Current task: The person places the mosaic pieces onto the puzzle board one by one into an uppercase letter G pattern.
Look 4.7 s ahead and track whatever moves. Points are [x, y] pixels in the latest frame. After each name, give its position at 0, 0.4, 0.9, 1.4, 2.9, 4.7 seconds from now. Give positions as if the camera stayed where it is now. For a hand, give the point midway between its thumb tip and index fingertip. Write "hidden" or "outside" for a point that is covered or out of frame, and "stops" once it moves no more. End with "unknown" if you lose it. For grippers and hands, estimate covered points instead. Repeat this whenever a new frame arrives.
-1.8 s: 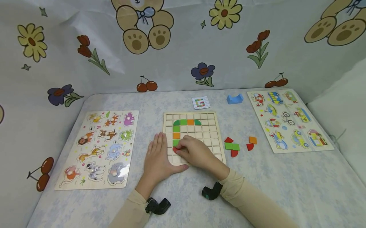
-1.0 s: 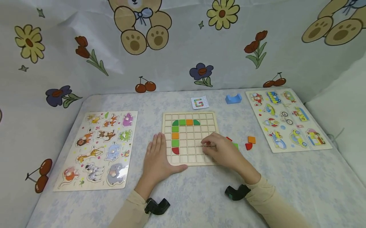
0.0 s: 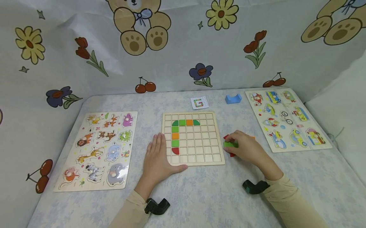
green square tile: [228, 144] [223, 139] [192, 145] [183, 148] stops
orange square tile: [253, 137] [253, 137] [253, 137] [253, 137] [251, 140] [191, 150]
right hand: [228, 147] [224, 142] [193, 147] [183, 151] [253, 142] [192, 152]

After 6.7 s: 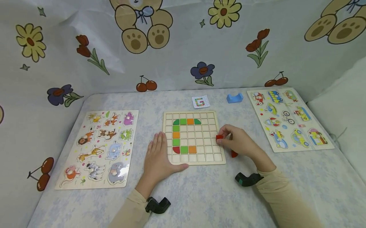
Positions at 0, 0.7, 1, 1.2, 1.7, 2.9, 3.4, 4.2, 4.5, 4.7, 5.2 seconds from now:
red quarter-circle tile: [220, 137] [201, 148] stops
green square tile: [237, 146] [237, 146] [237, 146] [237, 146] [236, 146] [215, 141] [200, 141] stops
right hand: [221, 139] [202, 152] [201, 153] [203, 152] [228, 146] [215, 142] [201, 142] [221, 141] [245, 143] [251, 148] [247, 146]

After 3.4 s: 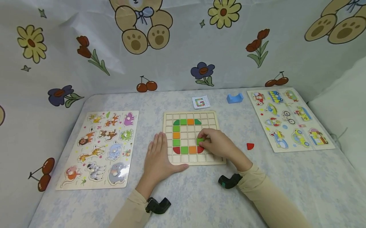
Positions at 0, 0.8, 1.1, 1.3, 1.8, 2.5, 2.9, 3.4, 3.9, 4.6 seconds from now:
red quarter-circle tile: [250, 146] [250, 146] [250, 146] [250, 145] [246, 144] [215, 135] [200, 133] stops
right hand: [201, 143] [221, 141] [245, 143] [252, 148] [247, 146] [216, 136] [200, 134] [199, 136] [220, 142] [235, 155]

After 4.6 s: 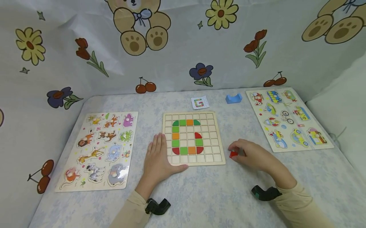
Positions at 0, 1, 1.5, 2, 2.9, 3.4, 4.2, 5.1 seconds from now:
red quarter-circle tile: [233, 155] [233, 152] [233, 150] [236, 151] [235, 147] [234, 151] [235, 149] [224, 140]
right hand: [234, 155] [236, 155] [233, 153] [236, 154] [235, 151] [233, 155] [233, 151] [224, 143]

